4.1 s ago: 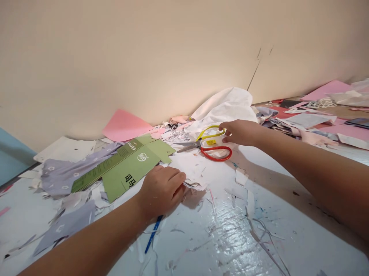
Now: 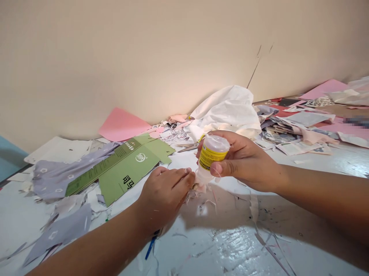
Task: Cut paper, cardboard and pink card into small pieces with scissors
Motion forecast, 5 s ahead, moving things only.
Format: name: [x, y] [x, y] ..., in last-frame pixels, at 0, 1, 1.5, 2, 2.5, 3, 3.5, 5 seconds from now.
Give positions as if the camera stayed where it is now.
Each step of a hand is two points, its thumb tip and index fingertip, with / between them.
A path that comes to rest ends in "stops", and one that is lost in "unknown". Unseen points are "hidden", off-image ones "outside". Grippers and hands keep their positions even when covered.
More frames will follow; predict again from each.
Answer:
glue bottle with yellow label: [210, 159] [211, 154] [212, 152] [223, 140] [213, 151] [207, 160] [218, 147] [230, 139]
small lilac flower-print card piece: [197, 189] [198, 186] [198, 185] [196, 180] [196, 185] stops
left hand: [187, 184]/[194, 180] [187, 186]/[194, 177] [186, 185]/[194, 177] [182, 181]/[193, 172] [183, 180]/[192, 174] [180, 180]/[190, 173] [180, 184]/[192, 174] [181, 183]/[194, 182]
right hand: [208, 170]/[204, 155] [211, 159]/[210, 148] [211, 156]/[212, 145] [219, 154]/[219, 130] [213, 162]/[212, 138] [207, 168]/[208, 149] [215, 149]/[217, 134] [221, 121]/[221, 131]

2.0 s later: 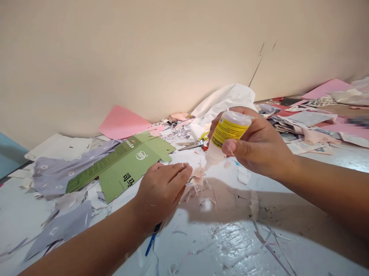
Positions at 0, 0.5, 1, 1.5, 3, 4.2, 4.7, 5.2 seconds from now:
glue bottle with yellow label: [225, 137] [215, 148] [210, 157] [223, 144] [234, 136] [208, 167] [201, 170] [207, 160]
small lilac flower-print card piece: [197, 178] [196, 183] [194, 184] [195, 185] [194, 182] [181, 167] [176, 162] [188, 170]
left hand: [183, 179]/[193, 170] [183, 178]/[193, 172] [180, 178]/[191, 171] [181, 181]/[192, 172] [182, 180]/[195, 180] [175, 160]/[163, 143] [178, 161]/[166, 150] [172, 175]/[186, 172]
right hand: [221, 151]/[221, 127] [214, 159]/[214, 135] [209, 165]/[209, 146] [217, 146]/[219, 131] [222, 118]/[223, 129] [199, 159]/[195, 160] [193, 162]/[194, 160] [200, 148]/[198, 155]

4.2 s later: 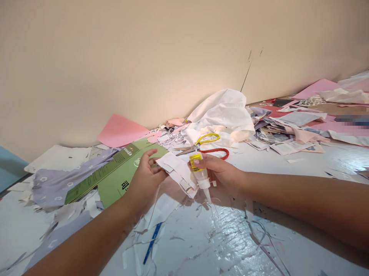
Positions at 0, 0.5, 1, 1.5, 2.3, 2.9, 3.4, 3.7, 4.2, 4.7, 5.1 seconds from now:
glue bottle with yellow label: [200, 172] [194, 175] [200, 165] [198, 172] [194, 176] [193, 182] [188, 180] stops
scissors with red and yellow handles: [195, 148] [195, 148] [195, 148] [195, 148] [195, 148] [195, 148] [195, 148] [195, 148] [199, 149] [204, 129] [186, 150]
small lilac flower-print card piece: [176, 172] [172, 168] [183, 175] [171, 170] [179, 174] [179, 175] [171, 167] [171, 166] [170, 167] [162, 160] [155, 157]
left hand: [170, 166]/[159, 150] [173, 167]/[162, 157] [168, 181]/[181, 177] [170, 168]/[161, 156] [181, 174]/[181, 166] [183, 175]/[180, 167] [171, 165]/[170, 162] [170, 165]/[169, 162] [170, 164]/[169, 162] [166, 161]/[159, 160] [163, 161]/[155, 156]
right hand: [192, 164]/[189, 166] [187, 168]/[188, 165] [194, 154]/[193, 160] [189, 164]/[191, 155] [186, 168]/[189, 173] [186, 174]/[187, 177] [188, 170]/[182, 155] [210, 151]/[200, 140] [216, 155]/[202, 145] [223, 142]/[215, 128] [203, 162]/[205, 156]

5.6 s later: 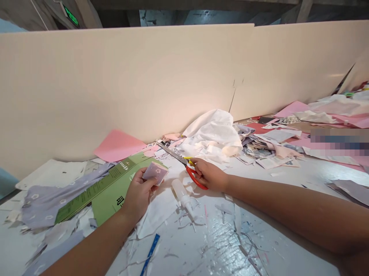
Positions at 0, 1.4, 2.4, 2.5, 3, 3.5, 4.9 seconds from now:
scissors with red and yellow handles: [185, 162] [183, 173] [182, 173] [182, 174] [182, 174] [183, 174] [186, 174]
left hand: [159, 176]/[154, 169] [163, 178]/[157, 172] [162, 179]/[158, 173] [162, 179]/[158, 173] [163, 177]/[159, 173] [163, 178]/[159, 175] [163, 179]/[160, 176]
right hand: [198, 177]/[199, 175] [189, 188]/[190, 169] [186, 190]/[190, 178] [186, 190]/[190, 178] [186, 189]/[189, 179] [188, 185]/[193, 179] [193, 181]/[199, 179]

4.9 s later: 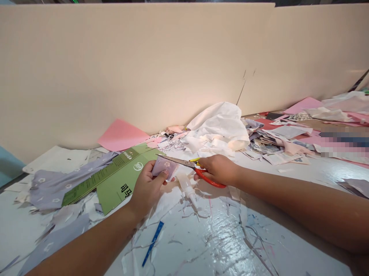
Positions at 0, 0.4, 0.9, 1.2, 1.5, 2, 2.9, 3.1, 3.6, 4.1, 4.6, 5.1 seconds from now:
right hand: [198, 173]/[204, 171] [196, 169]/[202, 171] [192, 184]/[197, 167] [192, 188]/[198, 169] [191, 186]/[199, 172] [193, 178]/[202, 174] [196, 174]/[203, 170] [197, 175]/[203, 172] [194, 177]/[202, 173] [191, 183]/[199, 174] [193, 180]/[201, 173] [194, 176]/[203, 172]

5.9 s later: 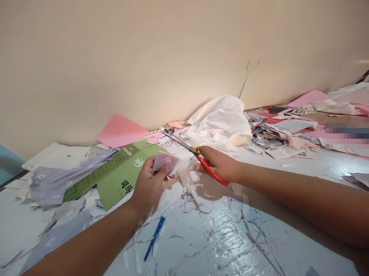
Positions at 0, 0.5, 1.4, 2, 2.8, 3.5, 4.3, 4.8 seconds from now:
scissors with red and yellow handles: [194, 151] [192, 158] [191, 158] [191, 160] [192, 161] stops
small lilac flower-print card piece: [165, 163] [156, 159] [156, 157] [156, 159] [156, 159] [155, 159] [161, 162] [161, 163]
left hand: [169, 164]/[165, 161] [162, 160]/[156, 155] [165, 159]/[160, 157] [166, 160]/[160, 157] [165, 160]/[160, 157] [165, 160]/[161, 157] [170, 165]/[166, 161] [170, 164]/[166, 161]
right hand: [193, 168]/[197, 159] [194, 173]/[200, 166] [192, 174]/[199, 169] [192, 175]/[200, 171] [194, 171]/[204, 171] stops

